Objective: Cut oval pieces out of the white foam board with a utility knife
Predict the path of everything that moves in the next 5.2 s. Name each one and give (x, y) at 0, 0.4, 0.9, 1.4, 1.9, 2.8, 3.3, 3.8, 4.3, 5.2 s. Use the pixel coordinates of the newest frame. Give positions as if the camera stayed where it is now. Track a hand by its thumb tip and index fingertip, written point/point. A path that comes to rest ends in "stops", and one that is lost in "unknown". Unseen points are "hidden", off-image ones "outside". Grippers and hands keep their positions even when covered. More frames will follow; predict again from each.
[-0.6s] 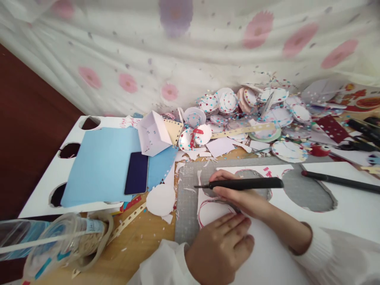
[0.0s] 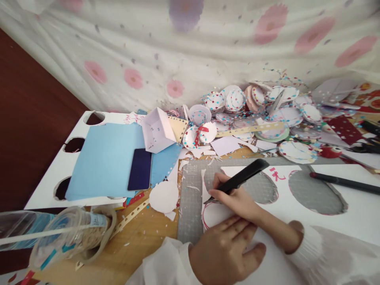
black utility knife: (239, 179) (238, 178) (229, 181) (361, 249) outside (368, 232) (322, 220) (333, 219) (344, 218) (342, 221)
thick white oval piece with red outlines: (219, 216) (225, 225) (172, 218) (230, 224) (311, 192) (234, 190) (233, 203) (221, 192) (223, 192) (236, 199)
white foam board with oval holes and red character: (288, 236) (288, 236) (288, 236) (288, 236) (274, 237) (260, 227) stops
left hand: (266, 250)/(258, 229) outside/(269, 277) (156, 228)/(153, 207) (216, 223)/(205, 200) outside/(249, 251) (251, 217)/(231, 173) (257, 237)/(238, 176) (236, 207)/(221, 168) (237, 208)/(222, 166) (243, 215)/(231, 170)
right hand: (210, 190)/(218, 193) (209, 190)/(220, 194) (208, 191)/(221, 196) (279, 214)/(262, 198) (351, 205)/(353, 189) unknown

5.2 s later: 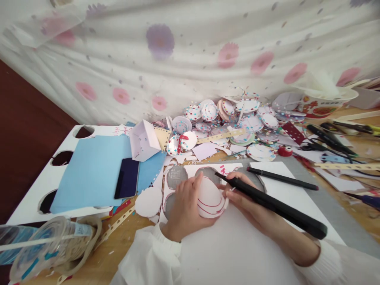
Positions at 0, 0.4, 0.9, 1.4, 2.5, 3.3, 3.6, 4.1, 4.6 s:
black utility knife: (274, 204) (261, 216) (268, 215) (274, 210) (272, 196) (278, 201) (276, 201) (257, 219) (222, 208)
thick white oval piece with red outlines: (210, 198) (214, 204) (215, 205) (217, 198) (215, 183) (215, 180) (215, 182) (202, 186) (189, 181)
left hand: (216, 212)/(202, 173) (230, 225)/(217, 196) (181, 216)/(182, 219) (120, 266)/(119, 252) (207, 183)/(210, 173) (213, 183)/(214, 183) (209, 183)/(210, 192) (220, 200)/(193, 162) (191, 182)/(191, 164)
right hand: (227, 191)/(229, 180) (221, 194)/(224, 183) (228, 191)/(226, 185) (234, 187)/(234, 179) (229, 183)/(231, 173) (232, 184)/(236, 172) (233, 185)/(237, 172) (226, 195)/(226, 182) (227, 190)/(225, 184)

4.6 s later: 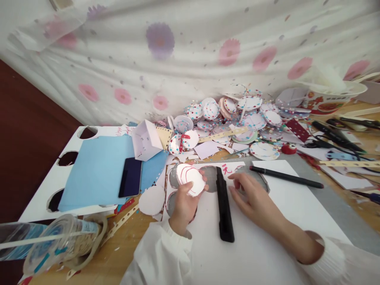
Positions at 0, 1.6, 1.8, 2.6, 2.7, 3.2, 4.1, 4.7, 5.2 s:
black utility knife: (224, 206) (236, 208) (235, 213) (238, 204) (238, 205) (236, 209) (239, 199) (246, 191) (240, 200)
thick white oval piece with red outlines: (191, 180) hidden (219, 199) (220, 201) (220, 201) (221, 202) (220, 201) (212, 194) (213, 195)
right hand: (229, 189)/(226, 182) (231, 214)/(230, 206) (229, 218)/(228, 209) (231, 209)/(233, 201) (231, 209)/(233, 202) (230, 212)/(231, 205) (235, 197)/(237, 192) (237, 193)/(241, 191) (231, 203)/(234, 197)

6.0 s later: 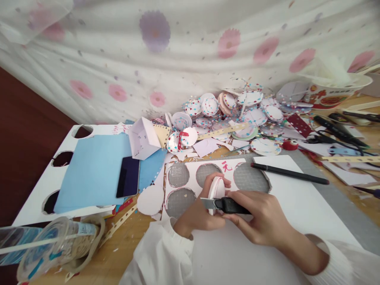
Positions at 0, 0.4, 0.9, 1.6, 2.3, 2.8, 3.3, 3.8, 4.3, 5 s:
black utility knife: (234, 207) (234, 205) (244, 185) (237, 199) (234, 204) (233, 204) (236, 199) (239, 195) (245, 181) (275, 170)
thick white oval piece with red outlines: (216, 194) (216, 195) (213, 197) (219, 197) (219, 197) (220, 196) (219, 198) (219, 200) (216, 199) (205, 191)
left hand: (223, 217)/(227, 183) (224, 217)/(232, 181) (219, 214)/(217, 174) (220, 215)/(229, 196) unknown
right hand: (227, 211)/(227, 202) (227, 208)/(227, 198) (234, 190)/(240, 187) (231, 202)/(232, 197) (227, 209)/(229, 204) (226, 208)/(229, 205) (229, 201)/(232, 197) (231, 193)/(237, 191) (233, 181)/(242, 182) (253, 163)/(258, 169)

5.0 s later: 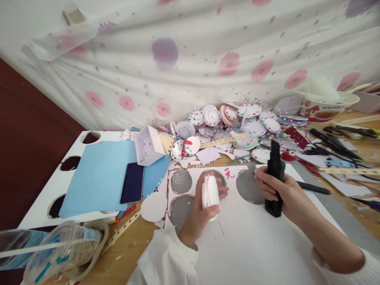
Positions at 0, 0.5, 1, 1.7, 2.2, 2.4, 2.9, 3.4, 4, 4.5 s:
black utility knife: (275, 179) (251, 191) (237, 207) (233, 214) (233, 214) (233, 215) (233, 217) (236, 213) (235, 211) (246, 192)
thick white oval piece with red outlines: (210, 197) (216, 206) (221, 215) (222, 214) (223, 216) (223, 216) (223, 215) (224, 215) (223, 215) hidden
right hand: (255, 171)/(259, 177) (246, 198)/(244, 190) (230, 212)/(226, 197) (228, 219)/(234, 220) (229, 219)/(233, 220) (228, 220)/(234, 222) (230, 222)/(232, 219) (232, 216)/(232, 208) (231, 214)/(228, 199) (238, 193)/(251, 196)

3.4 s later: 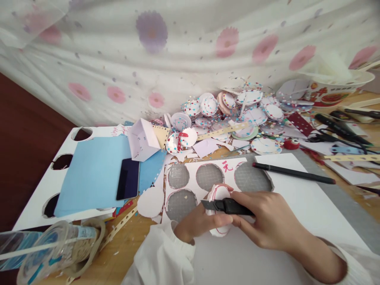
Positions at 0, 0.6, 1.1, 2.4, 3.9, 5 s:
black utility knife: (233, 207) (232, 205) (245, 185) (265, 182) stops
thick white oval piece with red outlines: (220, 211) (219, 211) hidden (217, 183) (204, 202) (216, 188)
plain white oval piece: (150, 203) (150, 203) (150, 203) (151, 203) (210, 201) (211, 193)
left hand: (235, 218)/(235, 192) (229, 214)/(235, 222) unknown
right hand: (229, 211)/(229, 202) (228, 210)/(225, 193) (236, 186)/(249, 189) (229, 193)/(235, 197) (212, 223)/(207, 207) (220, 200)/(226, 201)

